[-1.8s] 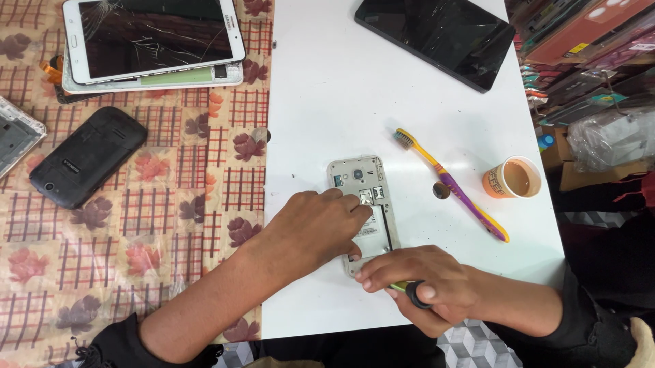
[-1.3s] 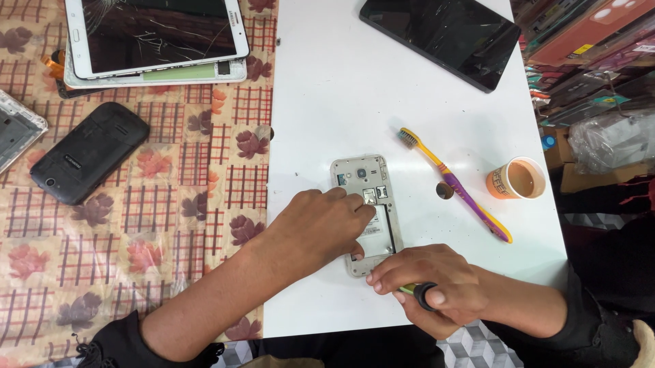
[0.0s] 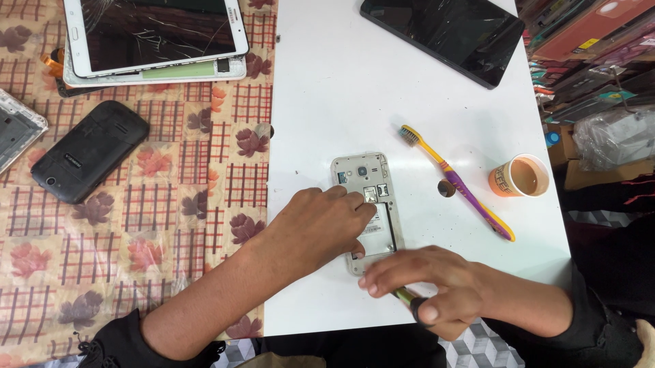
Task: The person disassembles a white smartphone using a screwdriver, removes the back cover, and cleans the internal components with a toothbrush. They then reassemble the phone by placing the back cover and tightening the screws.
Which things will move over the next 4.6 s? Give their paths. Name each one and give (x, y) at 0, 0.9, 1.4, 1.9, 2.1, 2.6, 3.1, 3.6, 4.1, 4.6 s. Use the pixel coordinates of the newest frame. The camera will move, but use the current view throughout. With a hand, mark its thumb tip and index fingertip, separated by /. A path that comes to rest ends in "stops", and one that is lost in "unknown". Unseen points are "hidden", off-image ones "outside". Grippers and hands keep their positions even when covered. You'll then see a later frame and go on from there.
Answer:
green and black screwdriver: (403, 294) (410, 290) (506, 289) (493, 280) (492, 277) (486, 276) (479, 274) (474, 267) (470, 262) (468, 263)
opened white smartphone: (367, 213) (367, 212) (364, 210) (363, 207) (362, 207) (361, 206) (362, 203) (362, 201) (364, 200) (367, 196)
left hand: (354, 252)/(355, 218) (354, 251)/(356, 219) (371, 269)/(385, 257) (362, 270)/(390, 263) (363, 268)/(383, 262) (355, 270)/(376, 263) (352, 260)/(371, 255) (367, 262)/(372, 256) (379, 261)/(374, 260) (374, 257)/(377, 253)
right hand: (406, 290)/(419, 303) (426, 305)/(392, 279) (467, 285)/(492, 266) (454, 278)/(474, 259) (453, 278)/(473, 255) (454, 273)/(476, 260) (463, 293)/(454, 261) (556, 286)/(452, 262) (442, 282)/(450, 248) (486, 276)/(461, 237)

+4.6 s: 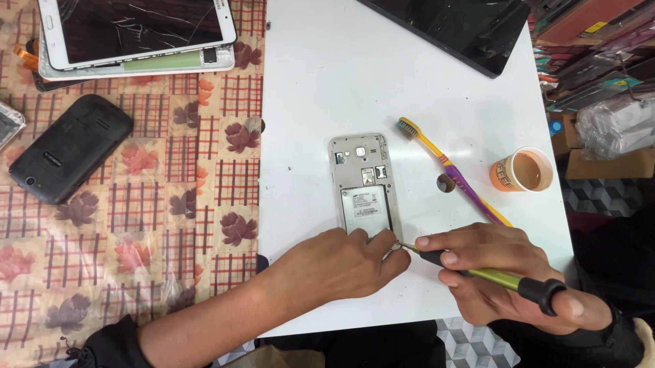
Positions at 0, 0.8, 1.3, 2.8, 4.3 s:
green and black screwdriver: (473, 271) (454, 242) (401, 267) (396, 269) (397, 273)
left hand: (372, 260)/(376, 256) (339, 228)/(358, 223) (344, 239)/(368, 227) stops
right hand: (492, 285)/(466, 244) (438, 254)/(489, 225) (383, 276)/(419, 261) (382, 278)/(411, 269) (380, 279)/(411, 275)

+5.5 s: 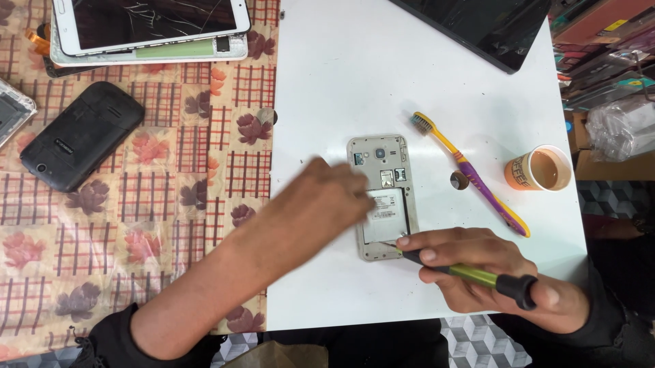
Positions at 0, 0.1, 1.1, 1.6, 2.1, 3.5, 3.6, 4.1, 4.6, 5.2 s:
green and black screwdriver: (455, 270) (451, 264) (428, 273) (419, 276) (420, 277) (432, 275) (418, 270) (427, 274) (412, 284) (417, 270)
left hand: (337, 213)/(351, 213) (306, 187)/(329, 184) (372, 236)/(391, 168) (373, 256)/(393, 182) (374, 255)/(392, 182) (370, 251)/(385, 192) stops
right hand: (529, 280)/(427, 263) (510, 273)/(429, 258) (407, 279)/(472, 264) (397, 277)/(447, 272) (403, 279)/(446, 268) (426, 276)/(435, 276) (411, 295)/(439, 277) (408, 273)/(449, 270) (408, 305)/(433, 312) (415, 297)/(436, 284)

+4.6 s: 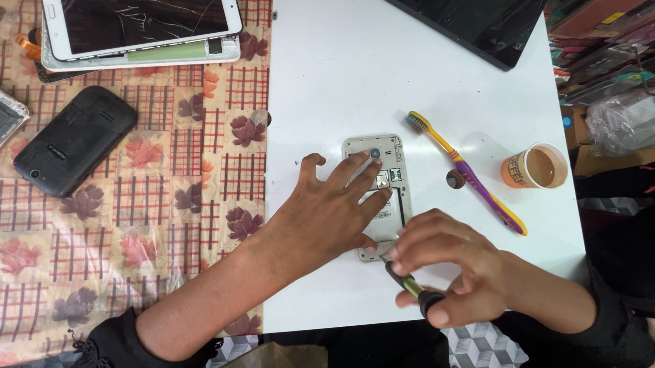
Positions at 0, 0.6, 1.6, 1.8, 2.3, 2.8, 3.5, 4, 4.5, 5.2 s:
green and black screwdriver: (408, 283) (413, 270) (436, 281) (454, 284) (468, 261) (454, 259) (450, 261) (435, 270) (435, 281) (434, 285)
left hand: (365, 250)/(380, 195) (367, 250)/(378, 194) (368, 256)/(391, 206) (380, 271)/(382, 256) (291, 166)/(297, 161) (268, 174)/(295, 165) (278, 178)/(312, 156) (276, 177)/(306, 157) (302, 174)/(305, 160) (351, 203)/(360, 192)
right hand: (404, 304)/(428, 311) (411, 296)/(431, 284) (410, 282)/(455, 290) (500, 297)/(428, 286) (466, 282)/(443, 256) (425, 262)/(471, 261) (420, 260)/(478, 263) (418, 274)/(455, 265) (412, 278)/(455, 278) (422, 284)/(446, 291)

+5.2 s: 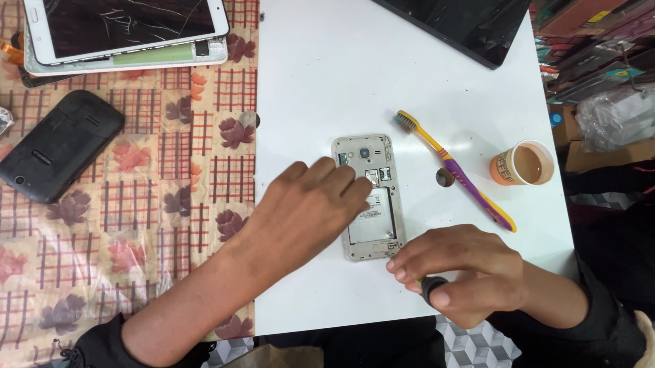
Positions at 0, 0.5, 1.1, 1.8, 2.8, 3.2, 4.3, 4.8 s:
green and black screwdriver: (421, 280) (411, 280) (403, 263) (463, 276) (517, 237) outside (576, 96) (538, 150)
orange paper cup of tea: (522, 165) (522, 165) (522, 165) (522, 165) (522, 165) (522, 165) (525, 112) (524, 107)
left hand: (340, 202)/(348, 191) (365, 264)/(368, 247) (364, 265)/(368, 245) (357, 227)/(362, 223) (361, 215)/(359, 168) (366, 215)/(356, 172) (362, 210)/(352, 173) (368, 210)/(357, 149)
right hand: (410, 280)/(431, 285) (407, 286)/(419, 302) (395, 273)/(408, 275) (528, 305)/(442, 268) (495, 221)/(559, 211) (554, 184)/outside (510, 134)/(572, 46) (508, 170)/(584, 108)

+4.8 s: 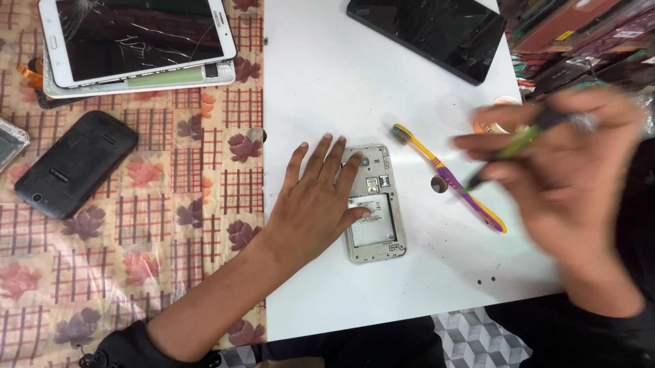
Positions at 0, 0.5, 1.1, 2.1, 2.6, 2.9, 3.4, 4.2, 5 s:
green and black screwdriver: (515, 146) (410, 154) (406, 158) (395, 149) (407, 145) (405, 158) (397, 157) (402, 158) (425, 179)
opened white smartphone: (372, 203) (372, 208) (372, 205) (375, 206) (379, 211) (379, 216) (379, 222) (379, 224) (384, 227)
left hand: (368, 212)/(355, 156) (365, 217)/(356, 165) (364, 208)/(354, 166) (362, 207)/(355, 167) (364, 210)/(356, 169) (363, 213)/(356, 171) (365, 216)/(358, 173) (363, 216)/(357, 172) (278, 154)/(296, 147)
right hand: (491, 165)/(549, 108) (398, 166)/(436, 137) (394, 172)/(428, 146) (388, 164)/(415, 124) (393, 167)/(421, 122) (395, 171)/(417, 133) (387, 174)/(415, 131) (386, 172)/(413, 126) (403, 194)/(445, 157)

